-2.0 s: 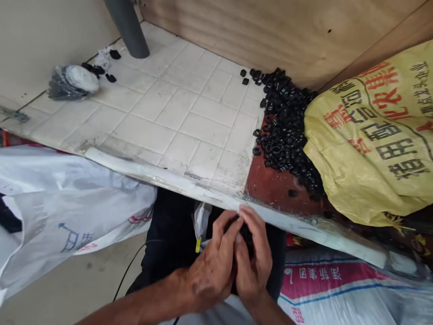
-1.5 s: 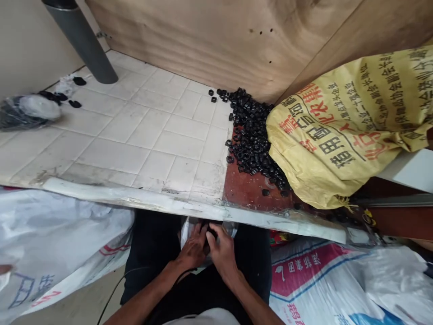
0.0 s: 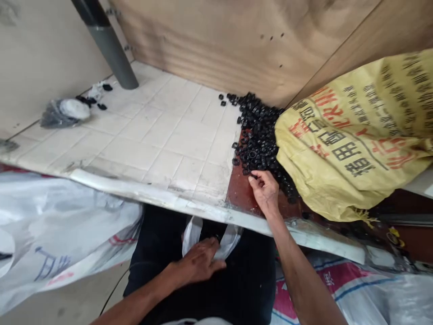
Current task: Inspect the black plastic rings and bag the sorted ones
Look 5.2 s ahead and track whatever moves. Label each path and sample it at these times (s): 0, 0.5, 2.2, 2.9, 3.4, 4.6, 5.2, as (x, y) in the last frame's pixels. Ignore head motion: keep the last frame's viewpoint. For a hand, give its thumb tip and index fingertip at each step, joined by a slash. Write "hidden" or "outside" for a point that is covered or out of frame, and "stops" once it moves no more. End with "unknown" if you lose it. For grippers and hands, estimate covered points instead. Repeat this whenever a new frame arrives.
left hand: (225, 258)/(226, 247) (232, 165)/(233, 155) (232, 276)/(232, 269) (238, 166)/(239, 155) (234, 174)/(237, 168) (232, 113)/(223, 87) (228, 88)/(230, 88)
right hand: (254, 177)/(253, 174) (256, 180)/(253, 177) (256, 181)/(254, 178) (255, 182)/(254, 179) (255, 179)/(254, 175) (242, 98)/(248, 91) (229, 98)/(232, 91)

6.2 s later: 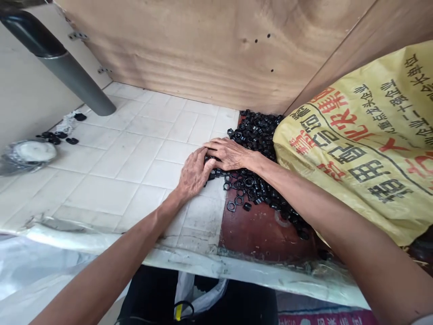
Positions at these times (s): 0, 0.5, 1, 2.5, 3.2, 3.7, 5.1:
cluster of loose black rings: (218, 172) (223, 188) (231, 191) hidden hidden hidden hidden
black plastic ring piece: hidden hidden hidden (228, 232) (211, 225) (216, 227) (213, 229)
left hand: (213, 161)/(209, 149) (232, 210)/(213, 178) (236, 232)/(221, 190) (231, 237)/(231, 233) (210, 240)/(208, 220) (217, 240)/(215, 226) (215, 238)/(214, 223)
right hand: (208, 165)/(201, 155) (258, 188)/(253, 174) (297, 247)/(324, 233) (248, 224)/(245, 221) (220, 231)/(217, 223) (223, 228)/(219, 222) (224, 232)/(222, 231)

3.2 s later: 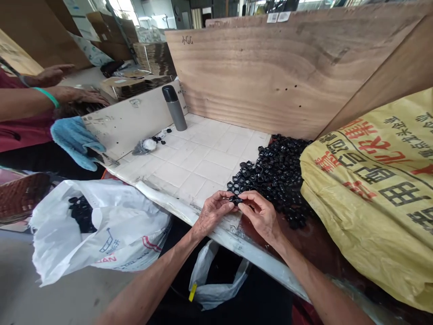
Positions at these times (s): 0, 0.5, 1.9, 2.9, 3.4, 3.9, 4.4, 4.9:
black plastic ring piece: (235, 200) (238, 202) (235, 201) (242, 209) (201, 190) stops
black plastic ring piece: hidden hidden hidden hidden hidden (250, 230) (245, 219) (242, 203)
left hand: (232, 206)/(233, 198) (237, 210)/(237, 202) (236, 207)/(237, 200) (235, 215)/(240, 207) (236, 213)/(239, 206) (236, 214)/(237, 207) (246, 220)/(249, 213) (237, 212)/(241, 201)
right hand: (240, 204)/(239, 200) (242, 206)/(240, 202) (243, 208)/(242, 209) (245, 203)/(246, 212) (260, 209)/(256, 206) (288, 215)/(289, 214) (278, 221)/(276, 220) (247, 207)/(247, 202)

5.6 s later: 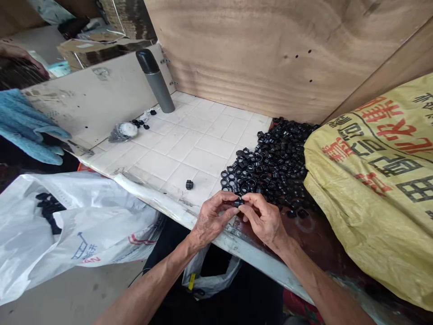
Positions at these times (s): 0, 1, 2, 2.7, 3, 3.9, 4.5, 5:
black plastic ring piece: (239, 202) (242, 209) (237, 203) (202, 197) (189, 190) stops
black plastic ring piece: hidden hidden hidden hidden (228, 200) (234, 206) (236, 213) (237, 212)
left hand: (237, 210)/(238, 200) (244, 218)/(245, 209) (238, 210)/(236, 199) (207, 204)/(211, 195) (227, 209)/(229, 198) (234, 213)/(236, 211) (234, 218)/(239, 208) (236, 219)/(239, 208)
right hand: (243, 207)/(242, 199) (244, 202)/(248, 213) (243, 210)/(250, 222) (262, 198)/(265, 205) (257, 209)/(250, 205) (271, 213)/(269, 211) (243, 215)/(243, 209) (242, 213)/(241, 209)

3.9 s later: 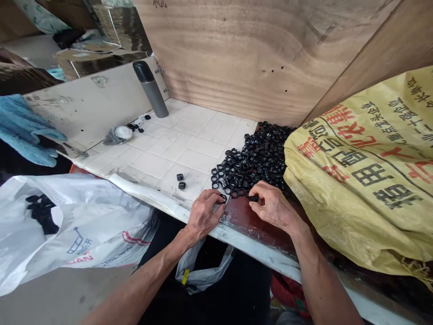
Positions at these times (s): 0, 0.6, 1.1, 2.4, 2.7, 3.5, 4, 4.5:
right hand: (254, 201)/(252, 199) (229, 203)/(230, 199) (228, 201)/(227, 198) (227, 200)/(228, 199) (228, 199)/(229, 210) (231, 199)/(229, 203) (228, 202)/(226, 202) (228, 198)/(228, 204)

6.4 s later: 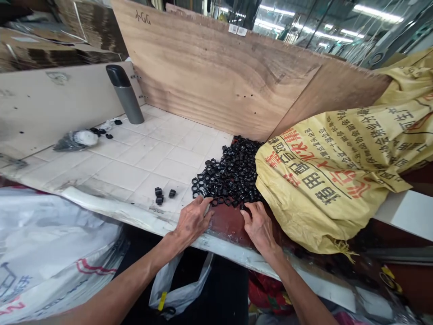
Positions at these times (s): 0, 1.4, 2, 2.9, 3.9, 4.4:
black plastic ring piece: (214, 203) (212, 200) (213, 199) (210, 200) (175, 186) (175, 186)
left hand: (211, 210)/(214, 200) (210, 209)/(212, 203) (209, 210)/(211, 204) (207, 208)/(208, 201) (213, 211)/(216, 201) (209, 210)/(209, 207)
right hand: (246, 211)/(244, 205) (213, 204)/(215, 206) (215, 205)/(214, 206) (215, 205)/(214, 209) (236, 205)/(232, 198) (227, 202)/(226, 205)

